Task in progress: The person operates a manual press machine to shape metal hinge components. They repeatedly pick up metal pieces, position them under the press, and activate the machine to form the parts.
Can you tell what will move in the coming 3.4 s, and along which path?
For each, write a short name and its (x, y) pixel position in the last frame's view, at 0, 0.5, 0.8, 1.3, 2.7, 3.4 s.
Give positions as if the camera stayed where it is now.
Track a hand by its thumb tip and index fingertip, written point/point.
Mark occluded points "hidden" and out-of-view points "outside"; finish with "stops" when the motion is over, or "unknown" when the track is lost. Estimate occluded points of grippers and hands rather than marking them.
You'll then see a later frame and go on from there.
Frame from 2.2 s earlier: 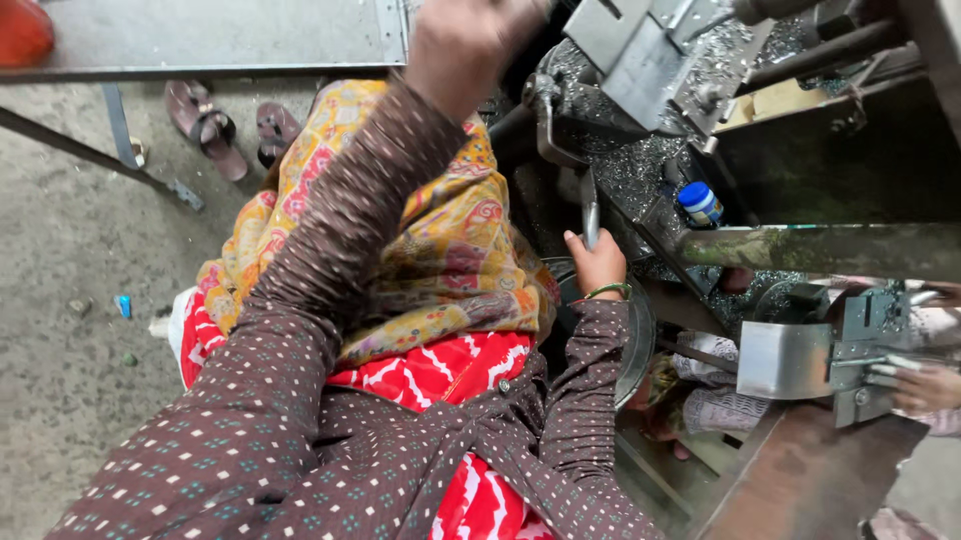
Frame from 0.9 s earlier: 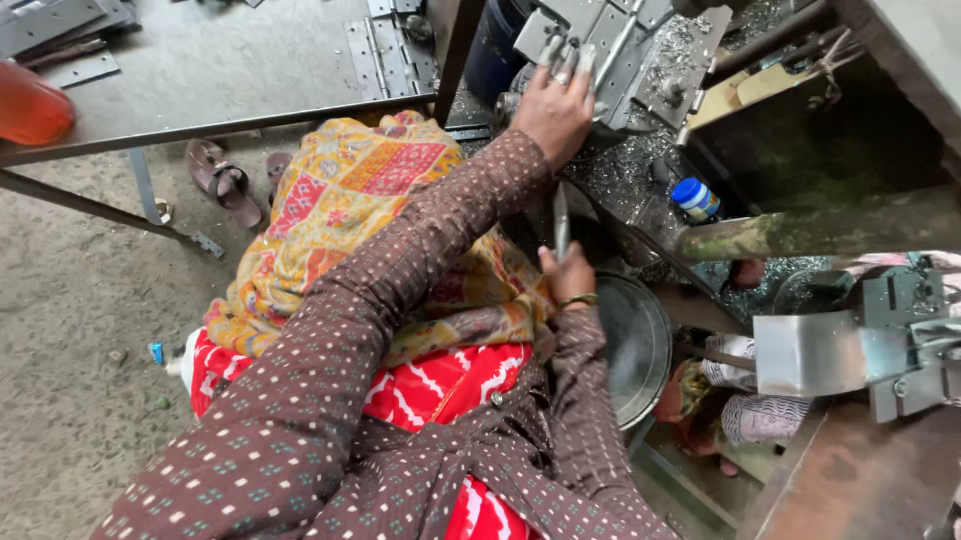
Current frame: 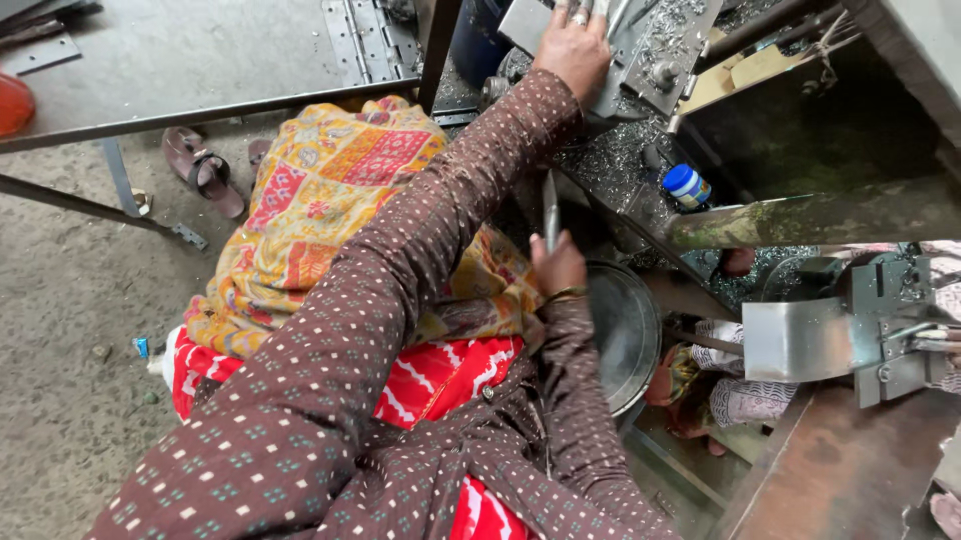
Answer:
steel hinge: (613, 24) (615, 13) (616, 17) (599, 36) (601, 50) (592, 51)
left hand: (595, 38)/(595, 23) (593, 41)/(588, 39) (594, 28)/(590, 21) (573, 83)/(569, 70) (581, 95)/(578, 66) (573, 84)/(567, 71)

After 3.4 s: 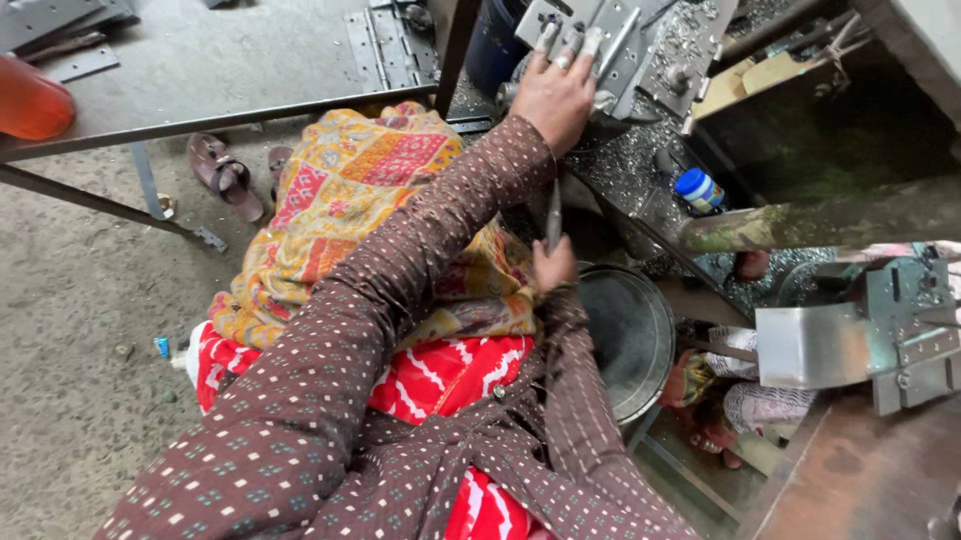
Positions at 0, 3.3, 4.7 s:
left hand: (589, 87)/(584, 75) (275, 16)/(262, 6) (557, 60)/(534, 27)

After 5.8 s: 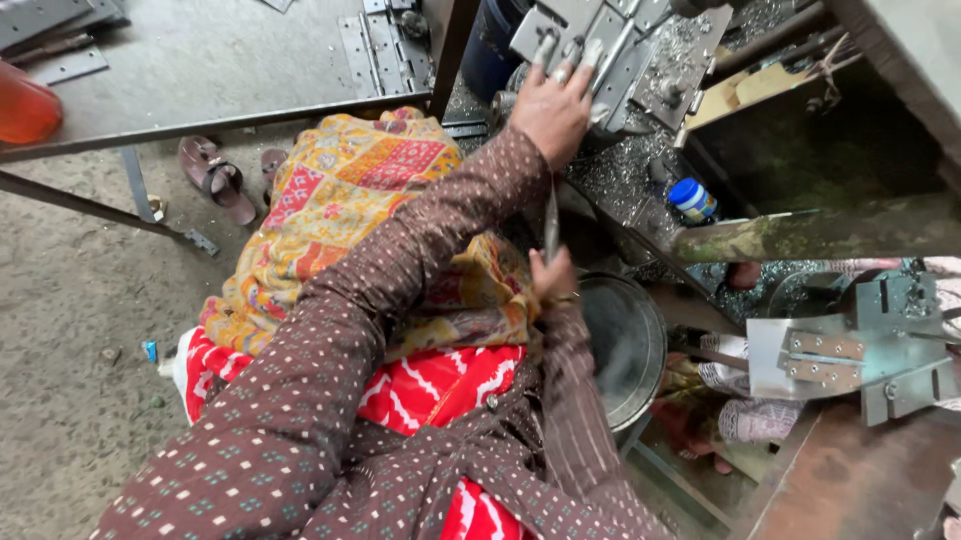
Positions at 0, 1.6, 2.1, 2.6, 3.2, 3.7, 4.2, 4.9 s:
metal lever handle: (551, 228) (575, 214) (557, 217) (546, 227) (576, 214) (570, 216) (568, 220) (547, 225)
steel hinge: (608, 66) (636, 45) (634, 46) (632, 47) (605, 107) (602, 72) (600, 68) (607, 73)
left hand: (583, 103)/(576, 91) (611, 57)/(609, 50) (610, 47)/(605, 43) (607, 51)/(600, 50) (579, 145)/(591, 114) (589, 46)/(590, 46) (582, 62)/(572, 41) (593, 93)/(580, 78)
right hand: (534, 243)/(555, 245) (556, 242)/(578, 255) (543, 238)/(561, 246) (528, 243)/(545, 246) (556, 236)/(577, 245) (555, 236)/(574, 246) (551, 239)/(570, 250) (534, 244)/(552, 247)

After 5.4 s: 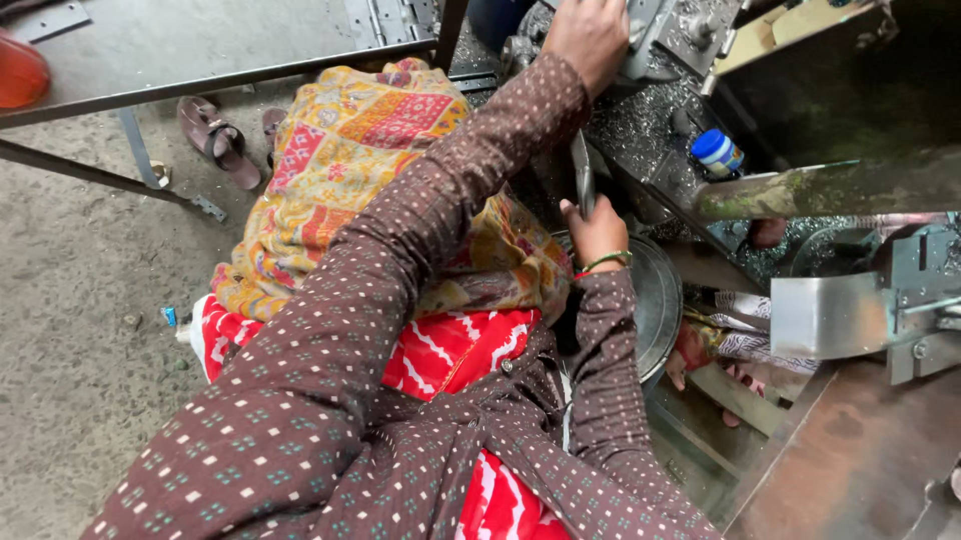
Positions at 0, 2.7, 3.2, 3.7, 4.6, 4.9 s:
metal lever handle: (584, 180) (565, 182) (557, 172) (564, 164) (551, 174) (558, 176)
steel hinge: hidden hidden hidden outside outside (604, 2)
right hand: (564, 214)/(586, 223) (542, 203)/(554, 213) (533, 194)/(545, 203) (545, 192)/(563, 200) (535, 199)/(554, 205) (538, 197)/(558, 205)

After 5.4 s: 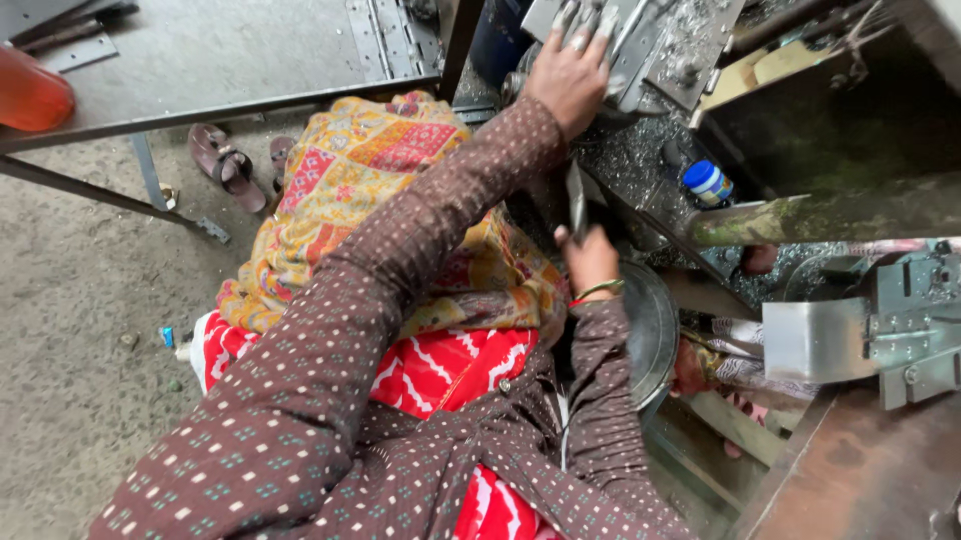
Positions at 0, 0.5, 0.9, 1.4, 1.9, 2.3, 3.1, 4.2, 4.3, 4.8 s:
metal lever handle: (577, 202) (554, 208) (568, 207) (573, 202) (560, 206) (581, 193) (579, 194) (561, 207) (575, 200) (552, 211)
steel hinge: (622, 40) (625, 30) (639, 23) outside outside (643, 1) (600, 9) (622, 45) stops
left hand: (598, 71)/(598, 46) (603, 54)/(592, 45) (619, 29)/(613, 19) (619, 41)/(613, 37) (621, 13)/(615, 13) (608, 72)/(598, 67) (619, 51)/(638, 18) (598, 69)/(597, 48) (600, 66)/(599, 50) (598, 59)/(592, 46)
right hand: (558, 228)/(578, 237) (538, 228)/(555, 232) (553, 225)/(572, 235) (553, 221)/(573, 226) (544, 222)/(564, 220) (568, 220)/(586, 226) (564, 221)/(584, 225) (548, 227)/(567, 231) (558, 226)/(578, 233) (539, 231)/(554, 235)

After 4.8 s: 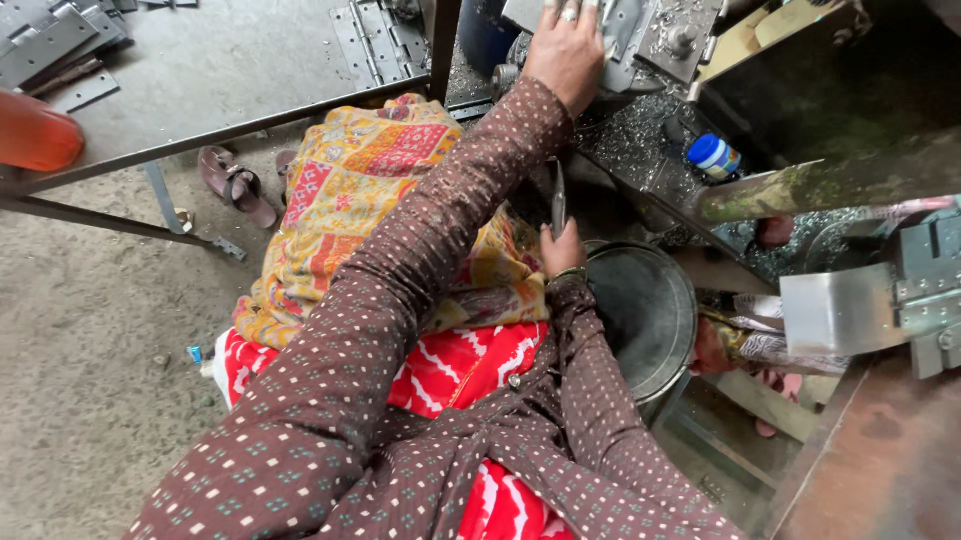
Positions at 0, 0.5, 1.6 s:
metal lever handle: (559, 202) (560, 202) (603, 200)
left hand: (588, 43)/(581, 30) (605, 30)/(600, 17) (540, 173)/(547, 143)
right hand: (546, 225)/(563, 227) (545, 224)/(564, 226) (592, 228)/(628, 210)

